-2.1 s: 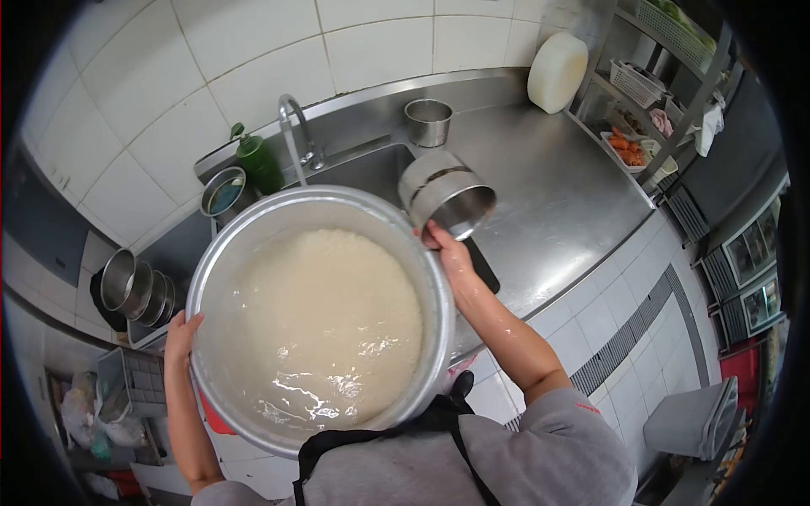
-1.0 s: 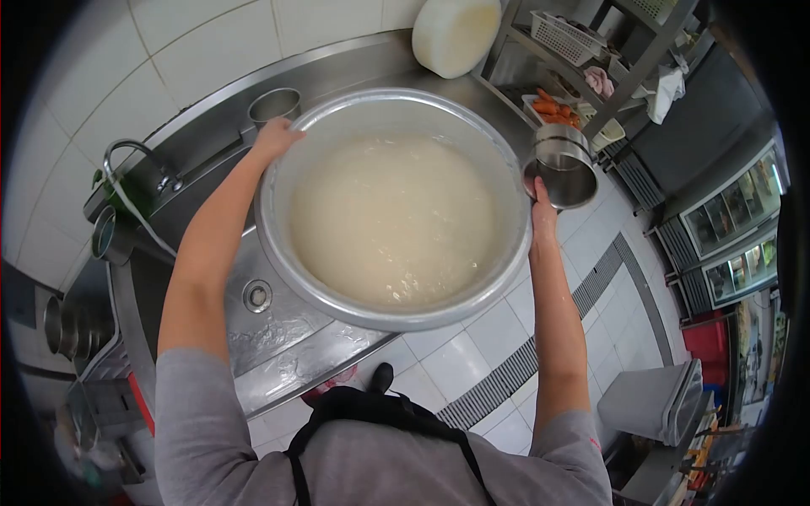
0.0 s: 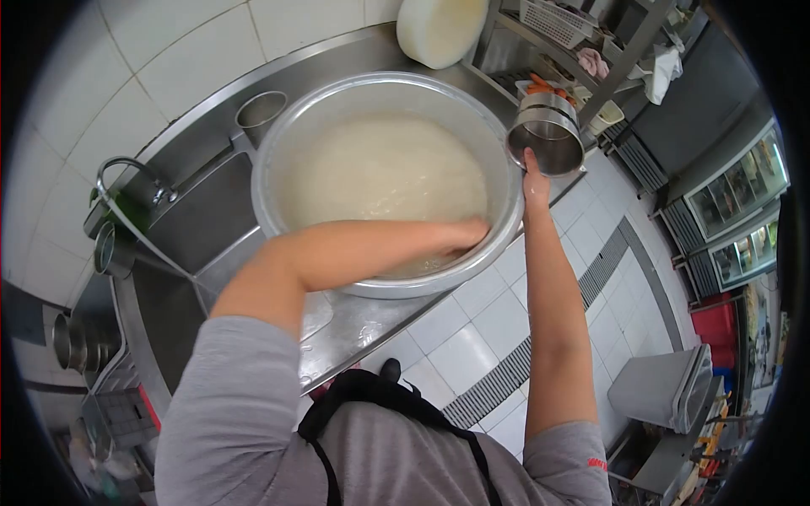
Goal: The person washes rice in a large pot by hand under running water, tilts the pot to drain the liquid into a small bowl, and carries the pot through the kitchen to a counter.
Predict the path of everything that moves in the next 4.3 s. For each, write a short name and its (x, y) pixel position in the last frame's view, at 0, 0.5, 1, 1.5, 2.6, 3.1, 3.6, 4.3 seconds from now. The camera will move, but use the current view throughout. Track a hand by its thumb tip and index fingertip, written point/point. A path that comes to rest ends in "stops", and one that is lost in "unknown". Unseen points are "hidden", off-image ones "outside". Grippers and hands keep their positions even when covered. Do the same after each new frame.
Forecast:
steel measuring cup with dark band: (545, 135) (548, 138) (546, 137) (441, 129) (502, 216) (527, 420) (508, 481) outside
left hand: (492, 226)/(488, 233) (412, 239)/(416, 232) (400, 158)/(399, 147) (361, 218)/(360, 196) (406, 277)/(428, 188) (513, 412)/(538, 397) (504, 482)/(500, 474) outside
right hand: (527, 148)/(527, 150) (528, 150)/(528, 153) (529, 148)/(531, 151) (461, 128)/(467, 119) (504, 242)/(476, 246) (491, 461)/(501, 453) outside outside

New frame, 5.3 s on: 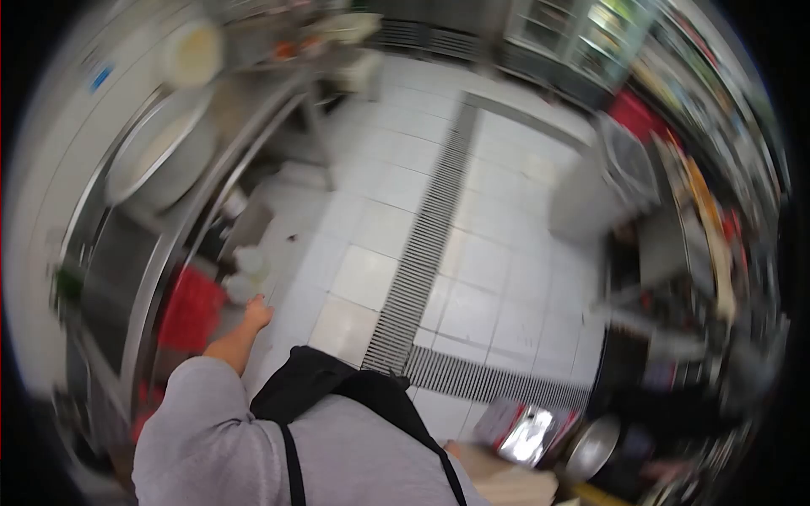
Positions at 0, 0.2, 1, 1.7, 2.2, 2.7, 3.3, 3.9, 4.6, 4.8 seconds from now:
round metal sink strainer: (165, 301) (165, 301) (165, 301) (171, 302) (156, 303) (125, 262) (93, 183) (164, 301) stops
left hand: (271, 310)/(261, 296) (226, 364)/(214, 358) (116, 400)/(111, 408) (118, 405)/(112, 411) (112, 389)/(104, 392) (93, 292)/(96, 291) (103, 279)/(104, 275) (114, 296)/(118, 297) (81, 259)/(84, 260) (85, 263)/(80, 269)
right hand: (441, 435)/(445, 436) (465, 334)/(461, 345) (97, 291)/(99, 295) (180, 301)/(182, 300) (169, 301)/(165, 296) (135, 252)/(136, 253) (101, 183)/(99, 182) (171, 289)/(173, 290) (145, 232)/(149, 233) (186, 130)/(195, 149)

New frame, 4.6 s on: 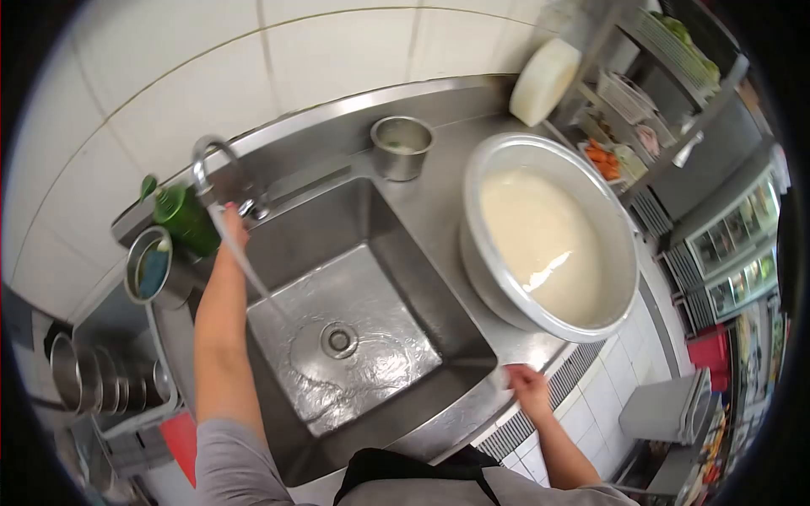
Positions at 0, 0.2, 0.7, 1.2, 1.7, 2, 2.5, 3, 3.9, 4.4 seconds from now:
large aluminum rice pot: (549, 238) (549, 238) (526, 247) (522, 244) (547, 240) (541, 260) (570, 340) (622, 426) (702, 382) (712, 367)
chrome faucet lever: (246, 207) (238, 210) (287, 209) (287, 209) hidden hidden hidden hidden hidden hidden
left hand: (234, 200)/(237, 203) (245, 222)/(223, 216) (433, 343)/(416, 336) (572, 321)/(550, 315) (634, 311)/(621, 315) (642, 307)/(626, 310) (679, 347)/(670, 354) (703, 352)/(700, 360) (727, 329)/(725, 332) (730, 322)/(729, 325)
right hand: (513, 374)/(507, 371) (651, 335)/(634, 350) (558, 139)/(555, 134) (542, 142)/(541, 145) (531, 147)/(518, 141) (531, 201)/(493, 186) (614, 321)/(577, 305) (654, 439)/(634, 443) (721, 399)/(714, 412) (730, 379)/(724, 392)

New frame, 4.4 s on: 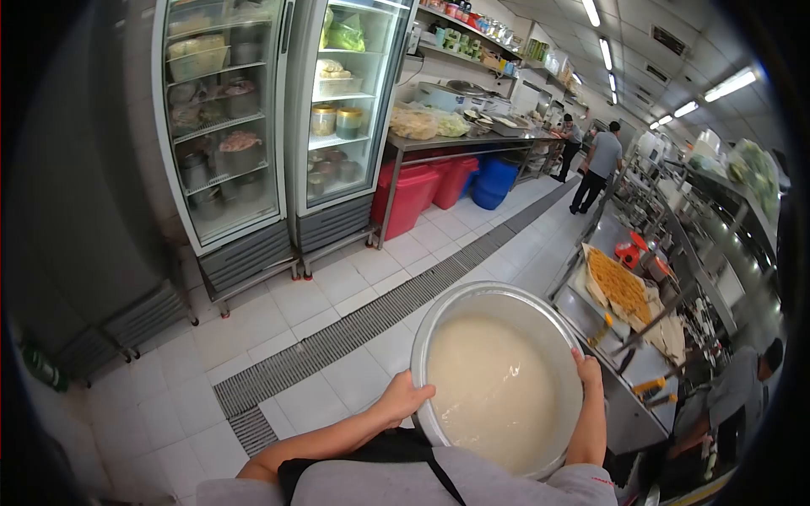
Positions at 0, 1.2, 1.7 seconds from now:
large aluminum rice pot: (499, 382) (507, 191) (520, 174)
left hand: (432, 388)/(434, 380) (475, 159)/(477, 163) (497, 149)/(498, 152)
right hand: (574, 347)/(585, 359) (554, 213)/(562, 229) (557, 194)/(563, 204)

